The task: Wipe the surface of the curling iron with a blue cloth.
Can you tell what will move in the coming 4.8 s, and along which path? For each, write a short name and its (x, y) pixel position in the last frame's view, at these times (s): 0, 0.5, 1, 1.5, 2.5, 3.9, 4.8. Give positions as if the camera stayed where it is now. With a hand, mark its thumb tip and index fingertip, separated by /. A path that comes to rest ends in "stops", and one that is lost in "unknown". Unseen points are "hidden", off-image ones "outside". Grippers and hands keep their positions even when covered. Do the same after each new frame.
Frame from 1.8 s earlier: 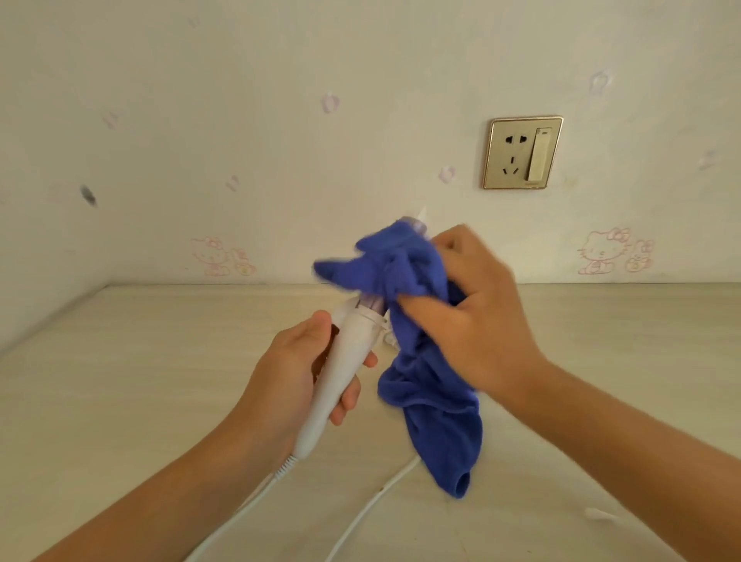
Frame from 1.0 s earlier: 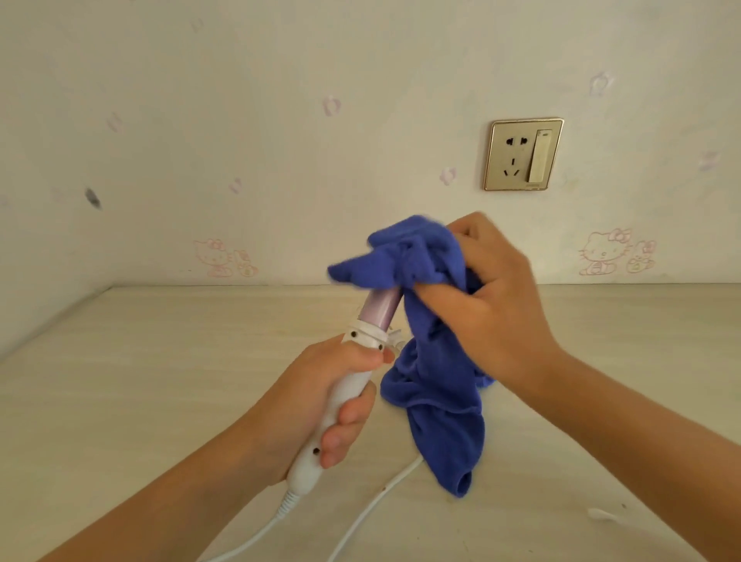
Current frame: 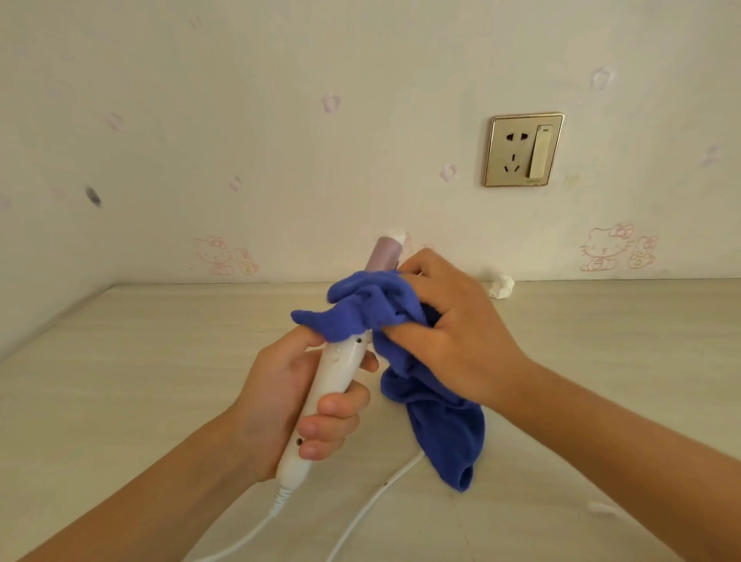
white and purple curling iron: (345, 350) (362, 334) (364, 345) (365, 349) (364, 353) (367, 352) (369, 341)
blue cloth: (411, 369) (431, 341) (445, 333) (434, 344) (431, 364) (437, 345) (437, 344)
left hand: (343, 329)/(376, 369) (375, 344)/(364, 327) (385, 366)/(361, 346) (331, 315)/(371, 371) (359, 347)/(385, 361) (364, 349)/(383, 365) (361, 339)/(390, 355)
right hand: (384, 315)/(381, 317) (419, 258)/(420, 256) (443, 239)/(443, 241) (422, 263)/(414, 261) (394, 303)/(389, 314) (418, 272)/(418, 239) (421, 271)/(419, 247)

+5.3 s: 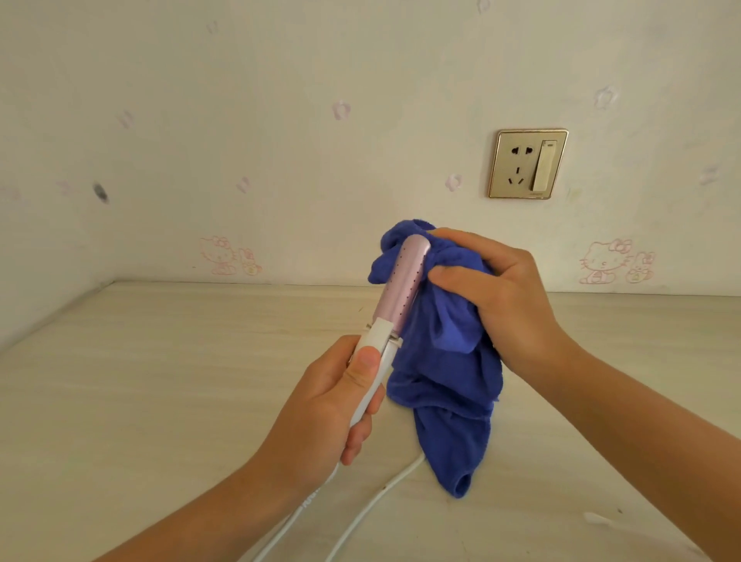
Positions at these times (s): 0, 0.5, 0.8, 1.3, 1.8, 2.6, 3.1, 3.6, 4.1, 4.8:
white and purple curling iron: (376, 348) (370, 340) (372, 349) (378, 350) (371, 335) (375, 342) (378, 348) (343, 324) (343, 326) (378, 346)
blue cloth: (442, 351) (435, 364) (438, 360) (442, 354) (435, 360) (442, 353) (440, 353) (453, 349) (451, 353) (447, 361)
left hand: (373, 347)/(391, 367) (365, 340)/(388, 357) (368, 347)/(389, 366) (372, 351)/(391, 372) (367, 338)/(387, 360) (366, 341)/(385, 360) (366, 347)/(386, 370) (319, 306)/(371, 336) (320, 310)/(377, 344) (369, 345)/(391, 362)
right hand: (435, 272)/(425, 234) (413, 296)/(398, 259) (420, 295)/(406, 256) (431, 276)/(421, 239) (417, 287)/(406, 250) (436, 271)/(431, 229) (437, 267)/(434, 229) (476, 243)/(473, 212) (462, 253)/(459, 221) (430, 270)/(414, 244)

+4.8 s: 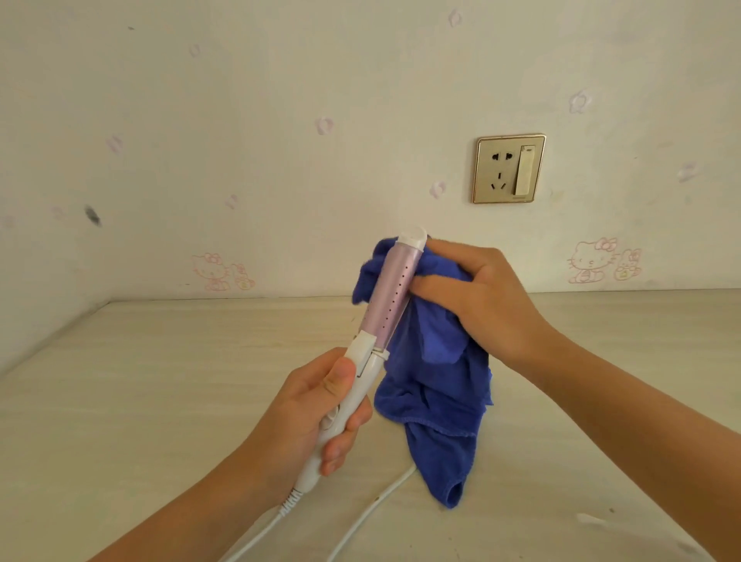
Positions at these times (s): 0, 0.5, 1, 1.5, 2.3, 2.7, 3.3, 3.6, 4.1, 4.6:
white and purple curling iron: (365, 357) (364, 358) (351, 354) (367, 359) (367, 357) (355, 347) (346, 354) (362, 360) (353, 344) (345, 349)
blue cloth: (434, 369) (429, 384) (414, 391) (433, 373) (437, 369) (417, 388) (410, 390) (427, 371) (414, 384) (407, 390)
left hand: (354, 357)/(380, 372) (351, 360)/(374, 382) (339, 354)/(369, 374) (352, 357)/(375, 386) (350, 355)/(377, 380) (341, 344)/(367, 372) (335, 347)/(355, 381) (350, 354)/(375, 389) (339, 337)/(365, 370) (333, 340)/(357, 378)
right hand: (413, 279)/(396, 254) (396, 320)/(376, 309) (377, 338)/(354, 310) (414, 286)/(401, 257) (420, 273)/(410, 240) (384, 321)/(364, 293) (377, 334)/(355, 303) (412, 282)/(403, 247) (385, 312)/(366, 282) (377, 328)/(354, 300)

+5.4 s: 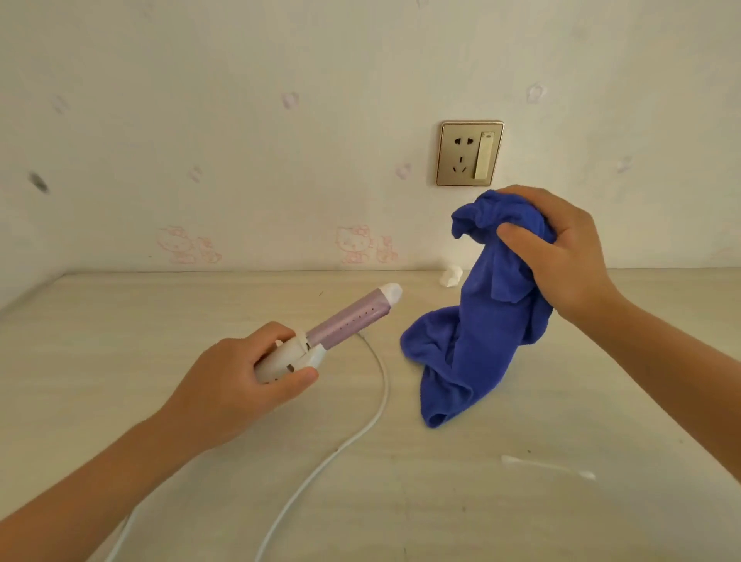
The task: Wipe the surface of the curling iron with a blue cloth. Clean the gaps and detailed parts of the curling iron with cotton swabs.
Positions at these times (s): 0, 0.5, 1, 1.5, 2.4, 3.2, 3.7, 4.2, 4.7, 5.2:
white and purple curling iron: (295, 353) (295, 374) (303, 379) (303, 379) (303, 379) (303, 379) (308, 371) (329, 376) (348, 356) (349, 360)
blue cloth: (486, 311) (472, 348) (492, 341) stops
white cotton swab: (549, 467) (549, 467) (549, 467) (548, 450) (472, 440) (452, 458) (431, 426) (376, 400) (387, 358) (371, 375)
left hand: (311, 373)/(299, 350) (324, 392)/(305, 348) (537, 459)/(534, 419) (534, 445)/(525, 438) (466, 437)/(434, 466) (421, 453)/(407, 428) (327, 386)/(306, 391) (328, 357)/(355, 389) (333, 332)/(373, 364) (332, 338)/(378, 368)
right hand: (508, 229)/(493, 197) (499, 338)/(489, 316) (587, 474)/(580, 458) (586, 466)/(588, 471) (486, 446)/(541, 481) (474, 470)/(489, 490) (444, 446)/(426, 433) (380, 402)/(377, 408) (393, 363)/(377, 354) (378, 378)/(370, 378)

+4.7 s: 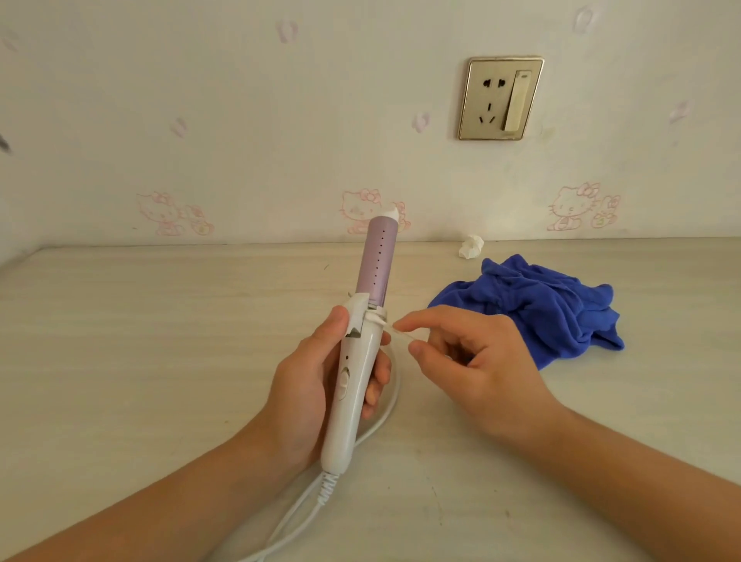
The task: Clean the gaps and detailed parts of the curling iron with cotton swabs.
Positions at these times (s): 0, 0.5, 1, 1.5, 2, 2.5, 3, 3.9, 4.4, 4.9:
white cotton swab: (408, 336) (389, 360) (399, 359) (399, 362) (380, 366) (371, 395) (365, 399) (395, 333) (381, 369) (381, 379)
left hand: (345, 306)/(393, 343) (345, 313)/(399, 348) (358, 313)/(396, 344) (362, 315)/(392, 343) (345, 308)/(391, 345) (338, 309)/(395, 337) (325, 299)/(380, 333) (341, 314)/(393, 349) stops
right hand: (417, 342)/(398, 331) (400, 360)/(391, 359) (408, 357)/(399, 358) (401, 361)/(396, 362) (394, 371)/(384, 377) (381, 397)/(367, 407) (378, 396)/(361, 403) (407, 335)/(393, 337) (393, 369)/(383, 377) (394, 381)/(383, 389)

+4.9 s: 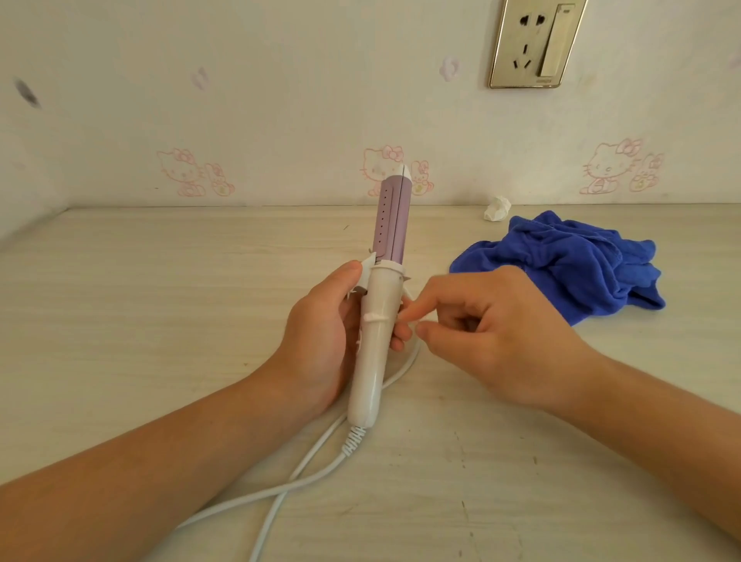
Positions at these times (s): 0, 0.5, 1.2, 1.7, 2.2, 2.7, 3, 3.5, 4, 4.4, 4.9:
white and purple curling iron: (383, 291) (377, 288) (385, 296) (381, 298) (383, 296) (382, 304) (379, 302) (375, 301) (380, 306) (375, 304) (374, 303)
white cotton swab: (404, 322) (386, 398) (411, 301) (398, 344) (415, 294) (407, 327) (402, 334) (411, 292) (405, 306) (405, 319) (400, 333)
left hand: (360, 261)/(416, 291) (355, 262)/(409, 297) (362, 269)/(411, 284) (368, 259)/(407, 289) (389, 267)/(406, 282) (379, 269)/(410, 287) (378, 271)/(408, 288) (399, 263)/(399, 287) (382, 260)/(405, 286) (377, 260)/(401, 287) (381, 263)/(398, 287)
right hand: (417, 325)/(406, 331) (405, 394)/(388, 402) (423, 302)/(412, 307) (410, 343)/(399, 348) (431, 298)/(418, 300) (420, 327)/(407, 333) (415, 333)/(402, 338) (424, 296)/(413, 299) (418, 308)/(406, 310) (419, 326)/(405, 330) (413, 340)/(399, 344)

